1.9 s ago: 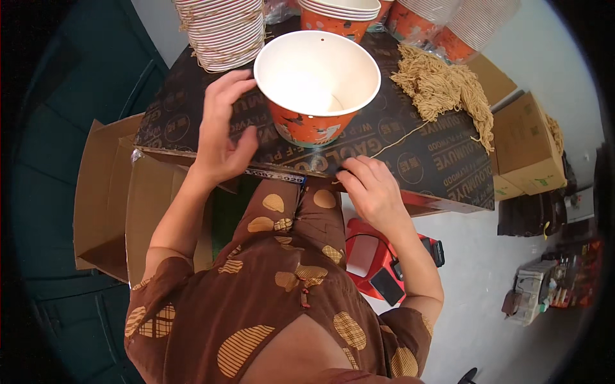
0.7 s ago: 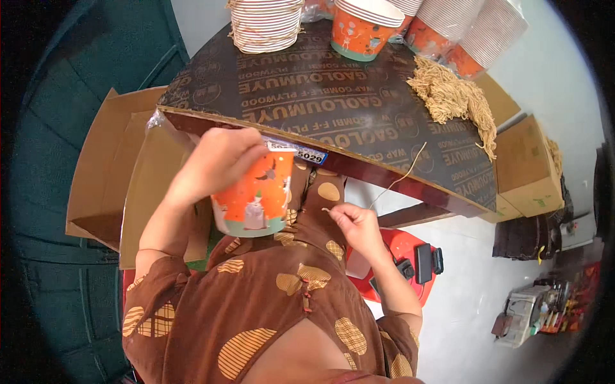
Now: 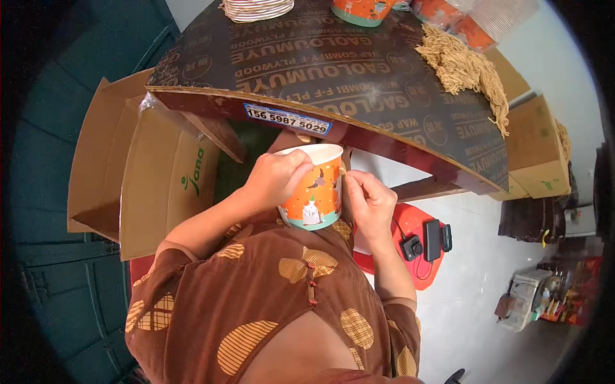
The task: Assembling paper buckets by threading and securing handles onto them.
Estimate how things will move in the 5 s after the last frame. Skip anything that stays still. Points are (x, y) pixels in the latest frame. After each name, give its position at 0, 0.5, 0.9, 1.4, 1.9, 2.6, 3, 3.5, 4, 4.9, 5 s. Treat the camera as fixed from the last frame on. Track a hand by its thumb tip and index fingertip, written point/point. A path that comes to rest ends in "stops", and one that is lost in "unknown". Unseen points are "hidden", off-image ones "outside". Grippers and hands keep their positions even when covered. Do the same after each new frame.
tan twine handle string: (344, 173) (332, 164) (322, 163) (319, 169) hidden hidden hidden hidden hidden (347, 185) (347, 186)
left hand: (306, 165)/(303, 163) (321, 156)/(316, 154) (323, 154)/(319, 155) (312, 162)/(310, 161) (301, 150)/(309, 142) (301, 154)/(311, 149) (302, 154)/(311, 149) (314, 161)/(325, 153) (330, 180)/(324, 184) (330, 170)/(337, 177) (329, 184)/(333, 189)
right hand: (350, 178)/(350, 175) (336, 170)/(332, 165) (322, 168)/(322, 161) (324, 173)/(323, 172) (339, 171)/(340, 175) (340, 179)/(340, 184) (340, 180)/(341, 184) (335, 179)/(335, 183) (338, 182)/(341, 184) (355, 190)/(356, 191) (354, 194)/(356, 196)

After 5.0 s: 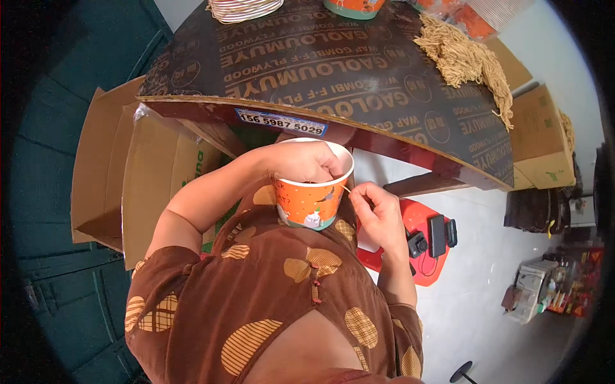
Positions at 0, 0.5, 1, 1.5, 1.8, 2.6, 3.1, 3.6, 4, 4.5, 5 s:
tan twine handle string: (347, 188) (345, 188) (349, 189) (356, 193) (360, 183) (357, 179) (353, 180) (343, 186) (352, 181) (350, 177) hidden
left hand: (328, 187)/(333, 191) (334, 176)/(328, 178) (350, 168)/(347, 177) (350, 175)/(348, 179) (354, 182)/(350, 184) (349, 181)/(345, 183) (350, 180)/(345, 183) (349, 181)/(342, 181) (347, 183)/(342, 180) (344, 173)/(340, 171) (348, 176)/(344, 174)
right hand: (355, 196)/(357, 197) (354, 196)/(355, 195) (353, 190)/(354, 190) (367, 191)/(368, 188) (373, 165)/(368, 160) (368, 175)/(370, 168) (356, 182)/(361, 183) (349, 187)/(354, 188) (358, 182)/(360, 181) (351, 181)/(350, 175) (349, 182)/(346, 179)

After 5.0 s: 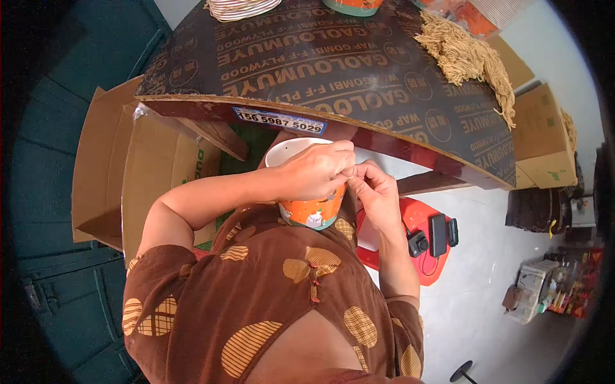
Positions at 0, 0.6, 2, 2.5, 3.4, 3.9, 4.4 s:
left hand: (347, 175)/(343, 173) (346, 178)/(342, 174) (342, 174)/(343, 170) (340, 174)/(343, 168) (343, 173)/(342, 168) (334, 167)/(330, 169) (336, 171)/(333, 168)
right hand: (348, 181)/(346, 178) (349, 180)/(343, 174) (350, 176)/(348, 175) (349, 175)/(343, 175) (354, 179)/(355, 179) (355, 188)/(358, 186) (359, 185)/(360, 182)

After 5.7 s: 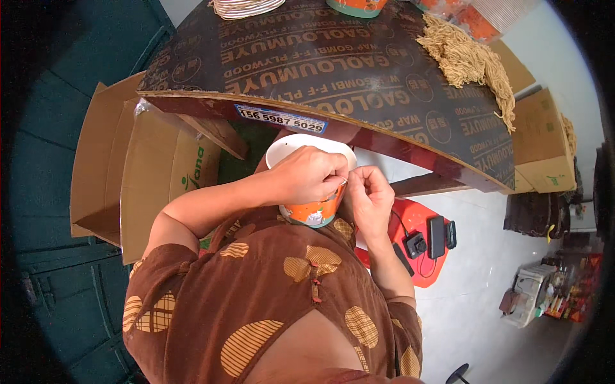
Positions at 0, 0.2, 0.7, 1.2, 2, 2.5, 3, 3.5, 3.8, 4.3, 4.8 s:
tan twine handle string: (347, 180) (349, 178) hidden hidden (347, 178) (351, 182) (353, 186) (370, 189) (358, 190) (355, 188) (354, 172)
left hand: (336, 180)/(337, 176) (340, 177)/(341, 173) (344, 174)/(343, 170) (345, 175)/(345, 169) (343, 175)/(345, 169) (342, 178)/(340, 176) (340, 179)/(339, 179) (338, 179)/(335, 180) (336, 179)/(331, 181) (332, 180)/(328, 181) (299, 120)/(308, 130)
right hand: (352, 175)/(353, 179) (354, 178)/(351, 177) (350, 180)/(352, 178) (351, 181)/(351, 182) (353, 179)/(349, 180) (356, 179)/(351, 180) (353, 194)/(358, 192) (383, 189)/(380, 196) (383, 185)/(381, 191) (368, 179)/(369, 181) (352, 190)/(362, 186)

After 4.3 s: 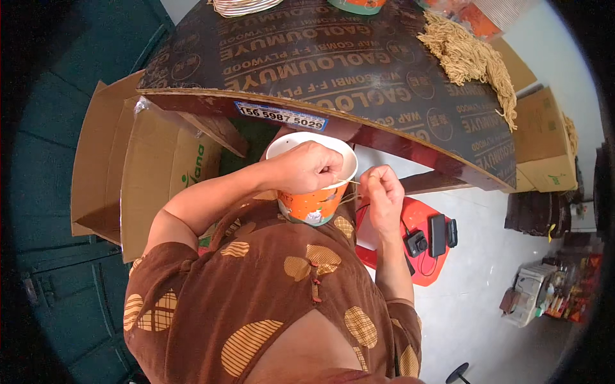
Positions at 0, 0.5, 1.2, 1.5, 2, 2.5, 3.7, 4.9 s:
orange printed paper bucket: (311, 182) (317, 186) (300, 191) (301, 189) (301, 186) (297, 184) (245, 181) outside
tan twine handle string: (356, 186) (354, 169) (353, 151) (364, 156) (360, 167) (350, 168) (295, 161) (414, 13)
left hand: (332, 178)/(328, 179) (298, 118)/(308, 127) (312, 134)/(292, 152) (337, 152)/(310, 159) (332, 142)/(308, 152) (316, 134)/(300, 148) (265, 130)/(249, 135) outside
right hand: (369, 176)/(370, 179) (352, 188)/(362, 184) (368, 166)/(367, 157) (386, 160)/(379, 172) (413, 177)/(384, 174) (375, 166)/(365, 157) (303, 158)/(297, 151) (426, 14)/(423, 11)

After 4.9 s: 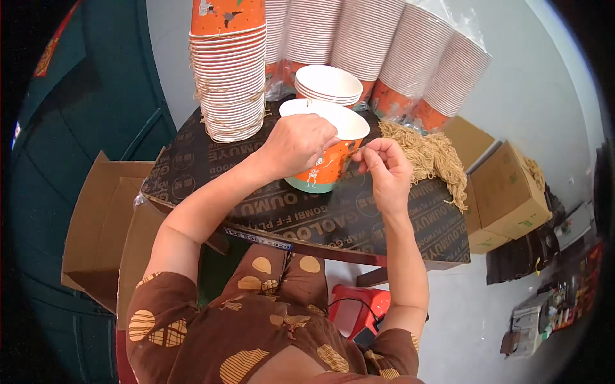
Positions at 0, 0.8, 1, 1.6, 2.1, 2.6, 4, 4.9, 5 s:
orange printed paper bucket: (322, 146) (320, 137) (318, 129) (310, 144) (309, 139) (318, 142) stops
tan twine handle string: (357, 151) (371, 134) (365, 134) (348, 159) (350, 157) (339, 169) (349, 160) (299, 108) (297, 107)
left hand: (334, 140)/(326, 135) (331, 156)/(322, 152) (327, 143)/(328, 135) (311, 140)/(313, 134) (318, 158)/(329, 144) (328, 175)/(332, 158) (308, 155)/(297, 152) (312, 167)/(305, 163) (312, 168)/(310, 162)
right hand: (367, 150)/(365, 147) (401, 138)/(397, 127) (382, 142)/(378, 131) (355, 162)/(360, 164) (356, 164)/(365, 163) (342, 170)/(350, 168) (353, 167)/(358, 164) (348, 166)/(352, 164) (348, 167)/(352, 164)

